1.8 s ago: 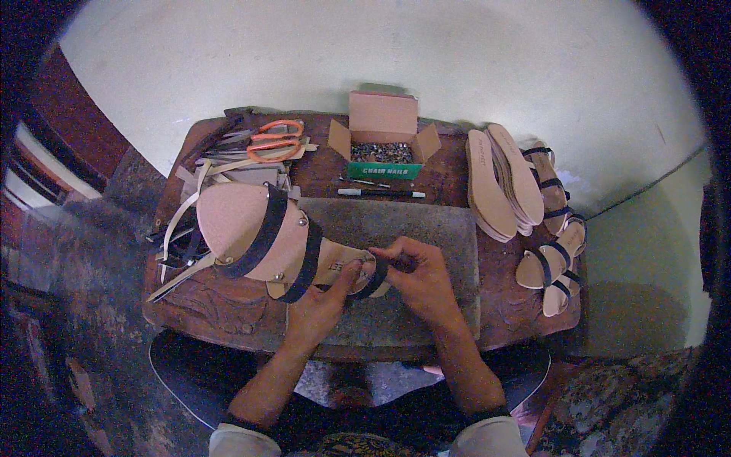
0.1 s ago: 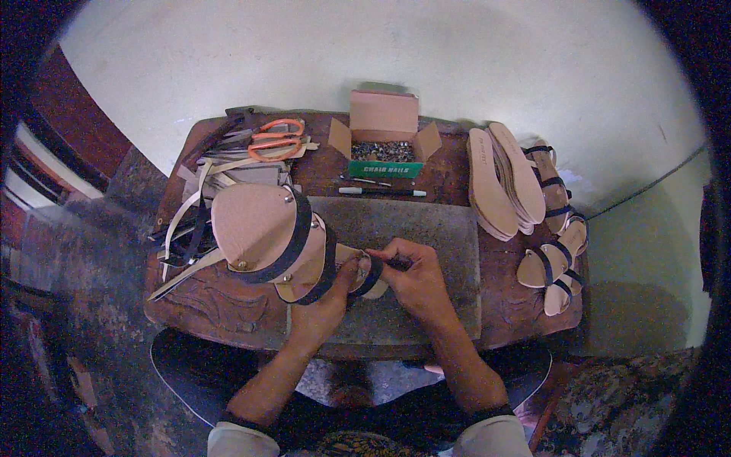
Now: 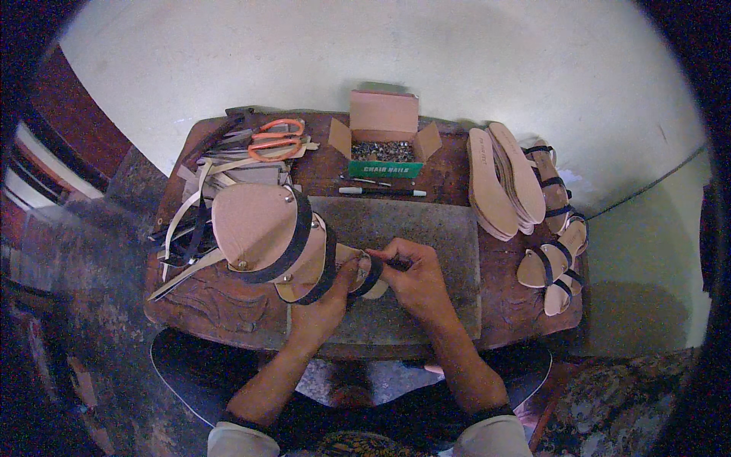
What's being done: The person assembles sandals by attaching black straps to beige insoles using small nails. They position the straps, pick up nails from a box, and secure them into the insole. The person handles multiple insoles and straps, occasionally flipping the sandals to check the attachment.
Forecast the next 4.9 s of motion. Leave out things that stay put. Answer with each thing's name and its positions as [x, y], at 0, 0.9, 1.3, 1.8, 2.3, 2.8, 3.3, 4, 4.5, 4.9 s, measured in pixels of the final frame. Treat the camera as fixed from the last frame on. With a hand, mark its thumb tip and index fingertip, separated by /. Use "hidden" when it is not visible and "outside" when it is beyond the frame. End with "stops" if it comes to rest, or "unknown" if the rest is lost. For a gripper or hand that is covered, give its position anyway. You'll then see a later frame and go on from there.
beige sandal with black straps: [297, 249] [293, 264] [294, 270] [296, 272] [288, 255] [294, 245] [301, 244] [296, 245] [395, 270] [533, 300]
left hand: [357, 264]/[345, 261] [353, 274]/[346, 268] [351, 272]/[349, 262] [349, 273]/[353, 261] [347, 263]/[346, 267] [356, 265]/[348, 254] [359, 268]/[351, 257] [358, 264]/[350, 250] [439, 297]/[426, 265] [421, 292]/[427, 282]
right hand: [374, 268]/[370, 259] [376, 264]/[381, 262] [366, 264]/[381, 265] [371, 266]/[376, 265] [366, 260]/[379, 258] [370, 258]/[369, 248] [369, 258]/[371, 250] [378, 289]/[373, 264] [489, 277]/[485, 260] [576, 304]/[571, 291]

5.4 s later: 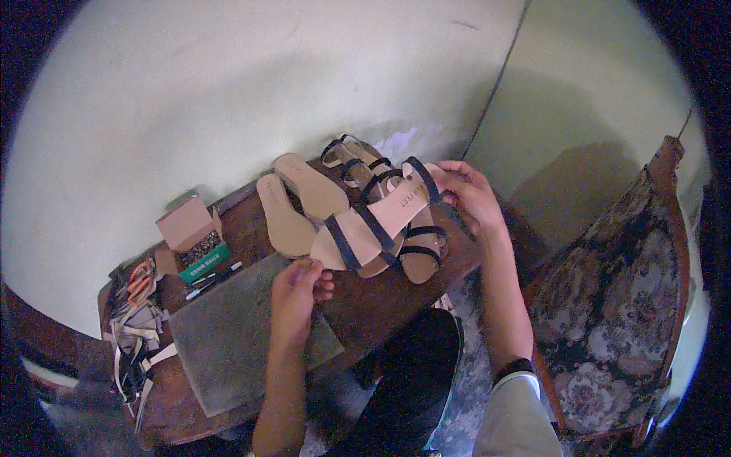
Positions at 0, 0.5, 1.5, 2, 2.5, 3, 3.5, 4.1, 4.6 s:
beige sandal with black straps: [377, 223] [380, 215] [392, 210] [374, 164] [385, 172] [378, 170] stops
beige insole: [313, 189] [313, 189] [313, 189] [313, 189] [313, 189] [313, 189] [313, 189] [308, 188] [293, 194]
left hand: [318, 264]/[322, 267] [345, 260]/[349, 268] [369, 262]/[375, 265] [391, 198]/[395, 200] [403, 210]/[406, 220] [318, 258]/[326, 261] [212, 320]/[220, 323] [294, 208]/[300, 212] [268, 196]/[271, 193]
right hand: [440, 176]/[438, 166] [421, 169]/[419, 162] [418, 191]/[418, 185] [381, 150]/[388, 142] [399, 156]/[404, 147] [346, 180]/[354, 165] [248, 332]/[247, 320] [322, 224]/[345, 193] [309, 231]/[333, 188]

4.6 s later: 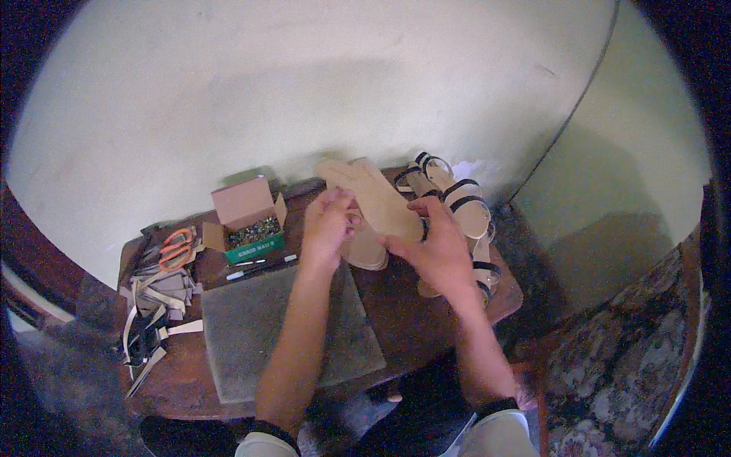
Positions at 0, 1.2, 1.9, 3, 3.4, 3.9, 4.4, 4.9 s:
beige insole: [373, 201] [274, 346] [263, 351] stops
black strap with beige underside: [179, 329] [179, 329] [179, 329] [246, 309] [272, 325] [270, 329] [316, 273] [281, 310]
left hand: [348, 196]/[350, 194] [232, 356]/[224, 363] [216, 350]/[218, 359] [235, 357]/[229, 351] [265, 371]/[263, 375] [271, 329]/[277, 339] [289, 397]/[288, 406] [282, 346]/[287, 346]
right hand: [387, 242]/[417, 206] [331, 358]/[313, 331] [236, 327]/[238, 314] [246, 346]/[242, 326] [280, 282]/[287, 284] [272, 314]/[281, 317] [329, 242]/[334, 243] [292, 289]/[290, 272]

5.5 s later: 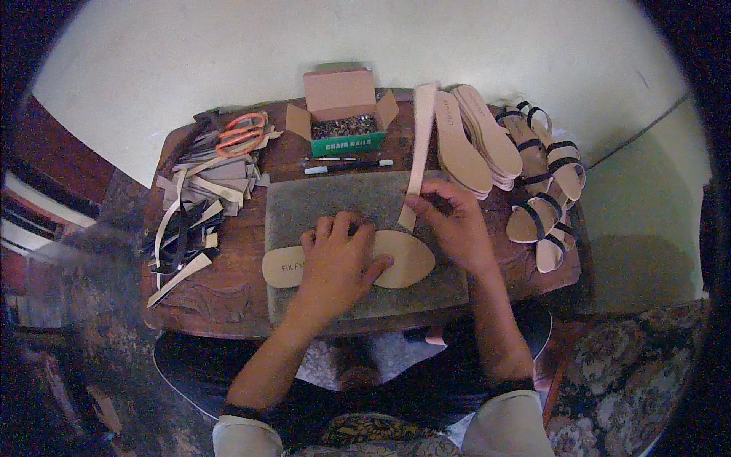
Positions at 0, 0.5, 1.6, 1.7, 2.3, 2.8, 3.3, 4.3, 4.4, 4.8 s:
beige insole: [349, 259] [335, 282] [341, 295] [338, 286] [325, 271] [325, 273] [332, 275] [347, 290] stops
black strap with beige underside: [419, 158] [388, 175] [350, 187] [337, 180] [312, 172] [315, 176] [322, 175] [354, 189] [355, 188] [344, 185]
small metal nail: hidden hidden hidden hidden hidden hidden [350, 112] [370, 232] [367, 235] [361, 237]
left hand: [380, 258]/[366, 230] [353, 272]/[347, 255] [353, 270]/[349, 262] [349, 263]/[344, 257] [328, 242]/[329, 242] [330, 242]/[332, 243] [334, 249]/[336, 244] [353, 270]/[351, 260] stops
right hand: [412, 205]/[408, 197] [384, 223]/[379, 215] [362, 255]/[355, 228] [362, 239]/[357, 217] [358, 124]/[357, 116] [354, 129]/[357, 126] [351, 121]/[356, 108] [374, 236]/[377, 232] [372, 241]/[373, 236] [366, 242]/[368, 235]

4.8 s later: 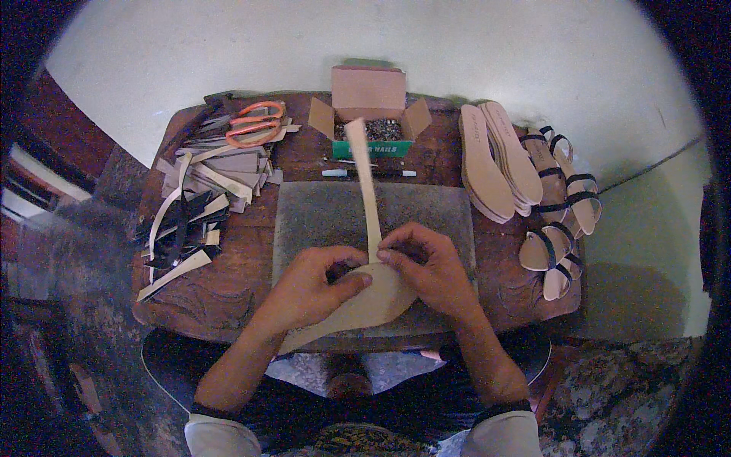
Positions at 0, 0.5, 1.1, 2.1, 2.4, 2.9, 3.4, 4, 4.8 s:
black strap with beige underside: [368, 194] [371, 198] [373, 195] [368, 191] [369, 190] [366, 188] [370, 188] [374, 200] [372, 209]
small metal nail: [379, 251] [382, 253] [388, 263] [380, 270] [378, 268] hidden hidden hidden hidden
right hand: [384, 257]/[386, 250] [386, 260]/[388, 255] [399, 270]/[398, 258] [387, 278]/[388, 267] [383, 276]/[387, 254] [380, 278]/[388, 254] [379, 276]/[389, 263] stops

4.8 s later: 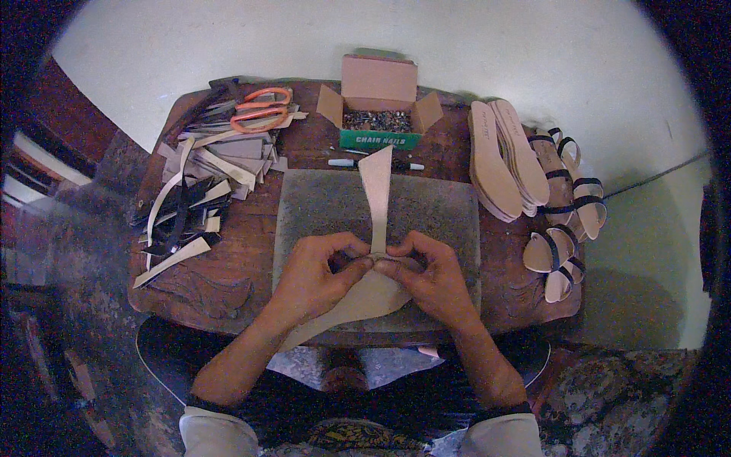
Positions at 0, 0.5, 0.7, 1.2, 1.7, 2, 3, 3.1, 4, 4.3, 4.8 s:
beige insole: [356, 300] [356, 299] [355, 299] [354, 304] [354, 306] [354, 306] [360, 325] [353, 325] [364, 277] stops
black strap with beige underside: [378, 201] [379, 205] [384, 194] [370, 180] [370, 184] [365, 180] [384, 265] [398, 281] [387, 248] [388, 252] [387, 239]
left hand: [367, 265]/[365, 260] [367, 264]/[362, 261] [367, 264]/[366, 256] [374, 263]/[364, 258] [373, 263]/[362, 263] [373, 259]/[363, 259] [375, 273]/[374, 259] [372, 269]/[372, 251] [332, 250]/[336, 206] [332, 248]/[337, 209] [335, 237]/[336, 210]
right hand: [380, 269]/[391, 261] [380, 264]/[390, 257] [381, 264]/[391, 258] [387, 264]/[386, 254] [386, 266]/[386, 257] [387, 266]/[385, 252] [403, 301]/[386, 258] [445, 310]/[392, 261] [446, 252]/[427, 238] [448, 260]/[430, 247] [445, 247]/[435, 227]

